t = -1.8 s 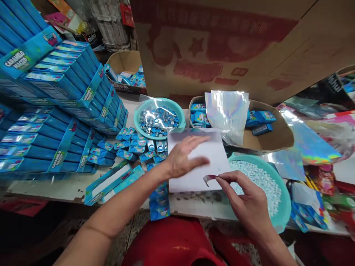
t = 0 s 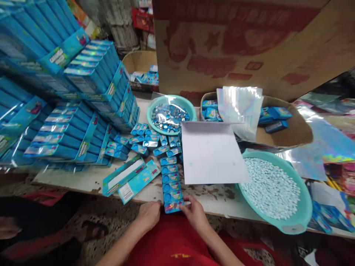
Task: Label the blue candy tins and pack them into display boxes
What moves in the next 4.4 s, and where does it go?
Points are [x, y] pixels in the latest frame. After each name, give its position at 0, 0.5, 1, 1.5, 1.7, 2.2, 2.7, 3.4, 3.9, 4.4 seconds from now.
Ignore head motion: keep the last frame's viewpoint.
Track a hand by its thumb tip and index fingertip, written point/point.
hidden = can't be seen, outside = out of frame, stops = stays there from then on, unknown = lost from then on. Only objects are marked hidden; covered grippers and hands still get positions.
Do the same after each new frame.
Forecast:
white-backed holographic sticker sheet: [212, 154] [210, 147] [202, 159] [209, 162] [210, 162] [213, 157] [217, 154] stops
small holographic sticker: hidden hidden hidden hidden hidden [238, 147] [173, 191] [171, 195] stops
left hand: [156, 208]/[160, 208] [203, 102]/[197, 109] [208, 107]/[203, 104] [210, 122]/[208, 127] [210, 121]/[209, 126] [225, 122]/[223, 116] [169, 189]/[170, 193] [160, 195]/[162, 194] [170, 200]/[163, 191] [212, 101]/[207, 104]
right hand: [180, 204]/[183, 201] [246, 118]/[246, 112] [232, 133]/[224, 133] [218, 126]/[216, 119] [215, 132]/[213, 126] [248, 145]/[250, 148] [178, 192]/[176, 193] [176, 192]/[182, 191] [176, 189]/[179, 191] [250, 158]/[247, 153]

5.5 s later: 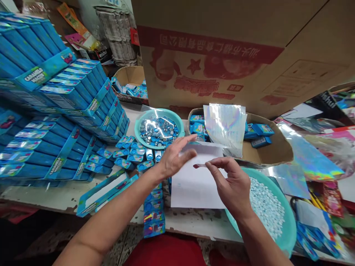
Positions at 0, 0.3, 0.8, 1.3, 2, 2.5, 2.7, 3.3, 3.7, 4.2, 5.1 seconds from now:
white-backed holographic sticker sheet: [197, 179] [197, 179] [197, 179] [197, 179] [197, 179] [197, 179] [197, 179] [199, 178] [199, 176] [203, 172] [203, 172]
small holographic sticker: [200, 166] [152, 200] [150, 207] [147, 211] [153, 206] [149, 206] [154, 204] stops
small holographic sticker: hidden hidden hidden hidden hidden hidden hidden hidden [201, 149] [159, 196] [150, 196]
left hand: [198, 150]/[199, 138] [147, 202]/[148, 208] [136, 208]/[139, 210] [138, 209]/[140, 213] [142, 204]/[144, 202] [142, 204]/[141, 193] [155, 141]/[158, 135] [187, 140]/[190, 139] [185, 140]/[190, 139] [154, 202]/[155, 206] [143, 195]/[144, 195]
right hand: [210, 162]/[212, 164] [157, 204]/[156, 201] [155, 206]/[156, 204] [148, 211]/[150, 213] [158, 204]/[158, 202] [150, 216]/[149, 204] [151, 224]/[147, 217] [193, 143]/[192, 136] [203, 152]/[200, 151] [164, 198]/[162, 197] [155, 194]/[155, 194]

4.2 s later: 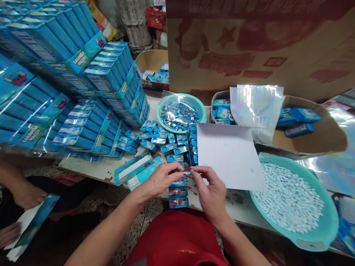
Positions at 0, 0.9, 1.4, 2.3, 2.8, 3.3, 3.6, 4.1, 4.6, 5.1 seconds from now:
white-backed holographic sticker sheet: [229, 157] [229, 157] [229, 157] [222, 160] [223, 162] stops
small holographic sticker: [186, 171] [173, 175] stops
small holographic sticker: hidden hidden hidden hidden hidden [216, 146] [168, 164] [170, 166] [173, 167] [174, 165]
left hand: [184, 174]/[184, 179] [167, 173]/[168, 173] [171, 179]/[171, 171] [209, 129]/[210, 128] [207, 128]/[209, 124] [217, 148]/[216, 148] [166, 164]/[168, 164] [166, 166]/[168, 164] [173, 173]/[170, 166] [200, 121]/[197, 116]
right hand: [194, 171]/[192, 171] [178, 172]/[177, 173] [176, 181]/[176, 172] [236, 152]/[232, 142] [213, 135]/[212, 132] [225, 143]/[226, 144] [175, 163]/[174, 164] [176, 165]/[176, 165] [174, 174]/[172, 166] [183, 185]/[176, 175]

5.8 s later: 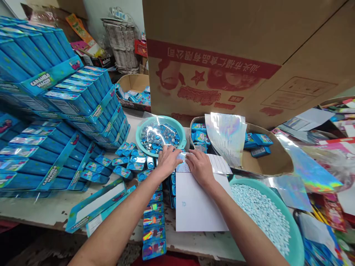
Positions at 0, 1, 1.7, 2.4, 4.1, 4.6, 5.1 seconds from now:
blue display box filled with tins: [154, 224] [154, 224] [154, 224] [153, 222] outside outside outside
small holographic sticker: hidden [143, 193] [151, 190] [151, 190] hidden hidden hidden
left hand: [182, 160]/[183, 151] [140, 194]/[141, 194] [143, 190]/[147, 186] [149, 193]/[148, 185] outside outside outside
right hand: [188, 158]/[186, 155] [147, 190]/[149, 189] [154, 187]/[156, 184] [152, 198]/[152, 188] unknown

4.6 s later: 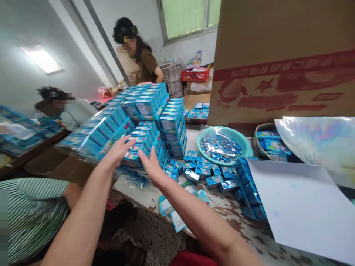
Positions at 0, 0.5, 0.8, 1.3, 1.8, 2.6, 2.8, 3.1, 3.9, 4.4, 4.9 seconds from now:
blue display tray with white interior: [184, 216] [184, 216] [195, 208] [257, 252] [238, 237] [239, 238] [239, 237] [233, 234] [229, 234] [231, 233] [233, 232]
pair of blue candy tins: hidden hidden hidden hidden [230, 182] [230, 185] [229, 189] [237, 195] [257, 195] stops
bunch of three blue candy tins: hidden hidden hidden hidden [209, 164] [209, 164] [209, 164] [209, 164] [207, 166] [209, 168] [228, 178]
left hand: [137, 138]/[134, 136] [150, 163]/[145, 151] [205, 210]/[199, 197] [248, 229]/[249, 233] [218, 182]/[217, 173] [228, 191]/[224, 176] [224, 196]/[222, 177] [230, 205]/[224, 179] [210, 176]/[206, 160] [208, 180]/[213, 160] [217, 191]/[215, 158]
right hand: [139, 150]/[153, 146] [247, 215]/[240, 204] outside [264, 252]/[246, 246] [249, 243]/[249, 236] [255, 247]/[250, 238] [254, 249]/[254, 241] [250, 247]/[243, 233] [244, 246]/[240, 236] [246, 245]/[241, 235] [252, 261]/[247, 245]

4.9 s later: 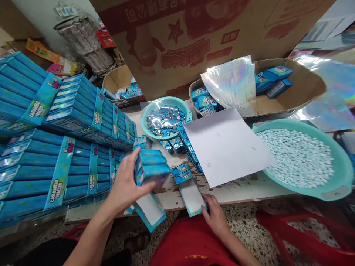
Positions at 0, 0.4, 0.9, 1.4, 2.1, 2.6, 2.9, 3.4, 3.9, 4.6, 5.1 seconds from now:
blue display tray with white interior: [190, 192] [188, 188] [188, 190] [185, 182] [182, 178] [183, 175] [182, 175] [183, 185] [175, 175] hidden hidden
blue display tray with white interior: [149, 208] [149, 208] [149, 208] [149, 208] [149, 208] [149, 208] [149, 208] [142, 205] [171, 205] [181, 193] [181, 193]
bunch of three blue candy tins: [151, 167] [193, 191] [184, 178] [184, 178] [184, 178] [184, 178] [184, 178] [184, 178] hidden hidden hidden
blue candy tin: hidden [145, 154] [145, 154] [144, 157] [191, 194] [191, 188] [189, 199] [189, 199] hidden hidden hidden
blue candy tin: hidden [155, 166] [155, 166] [155, 166] [155, 166] [155, 166] [155, 166] [155, 166] [155, 166] [144, 156] [153, 148]
left hand: [155, 179]/[142, 147] [194, 203]/[192, 177] [189, 194]/[180, 173] [142, 166]/[150, 157] [186, 202]/[186, 189] [194, 195]/[198, 182] [174, 180]/[166, 169] [162, 191]/[150, 187] [170, 205]/[173, 203] [141, 159]/[150, 153] [160, 155]/[155, 150]
right hand: [204, 204]/[200, 195] [207, 206]/[201, 196] [199, 206]/[200, 188] [197, 194]/[193, 178] [199, 189]/[195, 184] [201, 191]/[195, 187] [198, 181]/[194, 175] [188, 190]/[189, 180] [173, 192]/[174, 178] [181, 180]/[184, 167] [181, 179]/[183, 169]

